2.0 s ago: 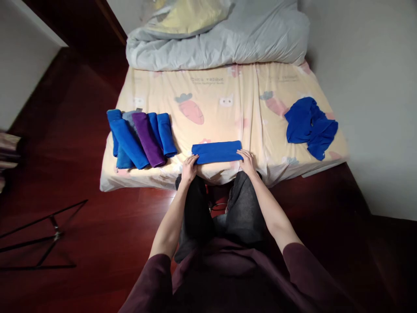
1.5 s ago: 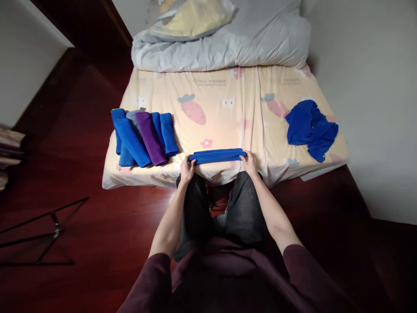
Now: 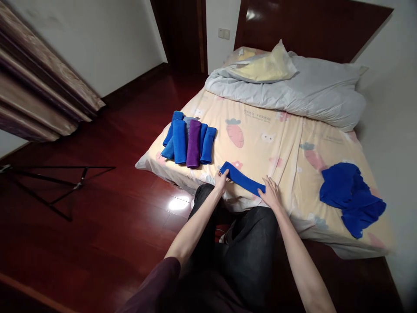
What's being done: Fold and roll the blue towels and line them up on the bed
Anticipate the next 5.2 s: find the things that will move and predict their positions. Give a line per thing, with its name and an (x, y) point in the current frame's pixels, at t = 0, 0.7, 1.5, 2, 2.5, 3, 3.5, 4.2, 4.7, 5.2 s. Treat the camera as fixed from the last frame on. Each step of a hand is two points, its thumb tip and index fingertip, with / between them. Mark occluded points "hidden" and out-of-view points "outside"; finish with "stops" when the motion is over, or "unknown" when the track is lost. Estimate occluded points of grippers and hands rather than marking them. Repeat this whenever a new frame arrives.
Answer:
blue towel: (243, 181) (230, 149) (218, 141) (221, 142) (220, 143) (218, 138) (220, 141) (220, 142) (216, 147) (216, 147)
blue towel: (339, 185) (339, 185) (339, 185) (339, 185) (339, 185) (339, 185) (339, 185) (335, 184) (333, 187) (286, 225)
left hand: (231, 167)/(227, 169) (232, 172)/(225, 162) (218, 163)/(214, 158) (223, 167)/(218, 161) (222, 167)/(217, 161) (219, 177)/(204, 164) (231, 157)/(232, 151) (223, 149)/(221, 145) (244, 196)/(256, 188) (241, 229)/(272, 224)
right hand: (257, 187)/(260, 176) (221, 143)/(229, 141) (210, 134)/(218, 132) (211, 134)/(221, 131) (211, 135)/(222, 131) (213, 140)/(232, 129) (208, 175)/(210, 168) (313, 200)/(314, 195) (292, 193)/(283, 188) (266, 239)/(265, 226)

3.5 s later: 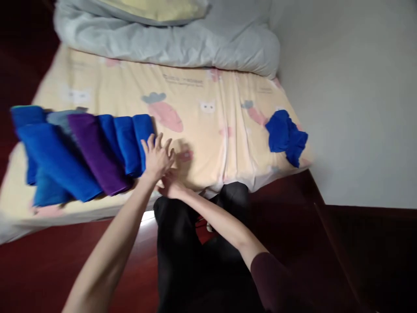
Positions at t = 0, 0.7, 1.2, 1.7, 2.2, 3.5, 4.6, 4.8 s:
blue towel: (279, 130) (281, 132) (288, 140) (271, 215) (225, 294) (194, 256) (244, 207) (243, 197)
left hand: (175, 150)/(173, 142) (158, 144)/(153, 138) (211, 196)/(220, 180) (223, 252)/(254, 228) outside unknown
right hand: (156, 186)/(155, 176) (269, 154)/(268, 149) (255, 163)/(245, 162) (255, 247)/(249, 237) (262, 257)/(262, 268) (314, 204)/(308, 198) (360, 174)/(355, 173) (344, 152)/(339, 153)

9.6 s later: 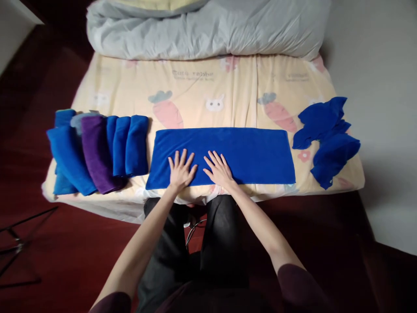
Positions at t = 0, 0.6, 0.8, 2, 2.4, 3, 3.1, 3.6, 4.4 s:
left hand: (196, 166)/(193, 153) (179, 161)/(172, 149) (195, 161)/(192, 148) (171, 140)/(164, 129) (171, 140)/(163, 129) (164, 188)/(155, 174) (163, 194)/(154, 180) (164, 209)/(155, 196) unknown
right hand: (206, 168)/(205, 155) (278, 157)/(285, 148) (277, 157)/(285, 148) (262, 140)/(266, 130) (284, 139)/(291, 132) (290, 170)/(295, 160) (291, 177)/(295, 166) (265, 200)/(266, 191) (228, 185)/(227, 185)

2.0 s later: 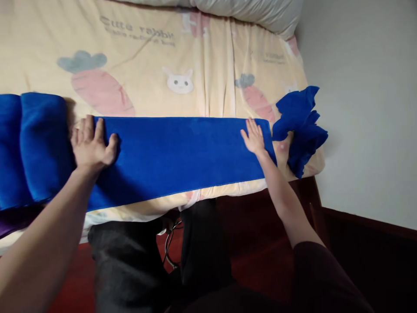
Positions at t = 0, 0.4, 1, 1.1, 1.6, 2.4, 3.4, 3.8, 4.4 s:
blue towel: (189, 156) (189, 156) (189, 156) (189, 156) (189, 156) (189, 156) (200, 154) (201, 155) (220, 166)
left hand: (118, 136)/(101, 119) (116, 136)/(100, 118) (117, 208)/(97, 190) (117, 216)/(97, 198) (123, 235)/(104, 219) unknown
right hand: (242, 132)/(245, 119) (264, 130)/(270, 122) (270, 163)/(274, 152) (272, 170)/(274, 158) (250, 199)/(250, 188) (208, 189)/(207, 188) (209, 188)/(209, 185) (210, 191)/(210, 188) (243, 207)/(238, 201)

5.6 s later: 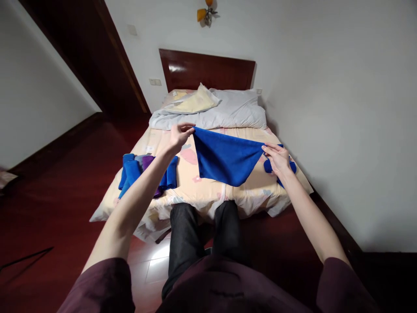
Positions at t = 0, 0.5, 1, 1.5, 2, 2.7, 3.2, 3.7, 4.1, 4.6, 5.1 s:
blue towel: (226, 156) (215, 167) (205, 142) (205, 174) (206, 178) (206, 180) (206, 181) (206, 179) stops
left hand: (197, 129)/(196, 126) (182, 143)/(180, 140) (177, 127)/(175, 124) (185, 190)/(183, 187) (188, 198)/(183, 200) (191, 176)/(186, 177) (190, 164)/(187, 164) (188, 161)/(186, 161) (194, 161)/(191, 158) (202, 168)/(198, 163) (203, 186)/(199, 178)
right hand: (261, 147)/(265, 144) (248, 149)/(252, 147) (230, 132)/(235, 130) (227, 189)/(231, 185) (225, 193)/(232, 191) (221, 174)/(226, 172) (218, 162)/(221, 163) (219, 159)/(221, 158) (216, 157)/(216, 155) (208, 168)/(210, 160) (204, 185)/(205, 176)

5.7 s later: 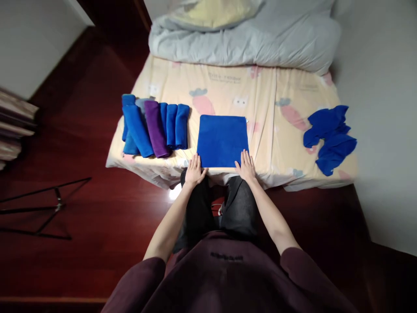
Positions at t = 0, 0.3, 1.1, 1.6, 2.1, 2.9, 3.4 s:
left hand: (207, 168)/(200, 155) (201, 168)/(201, 157) (196, 162)/(202, 156) (196, 157)/(198, 155) stops
right hand: (236, 162)/(242, 151) (240, 167)/(243, 156) (248, 162)/(243, 157) (248, 155)/(246, 156) (249, 153)/(249, 160) (247, 152)/(247, 159) (247, 153)/(247, 155)

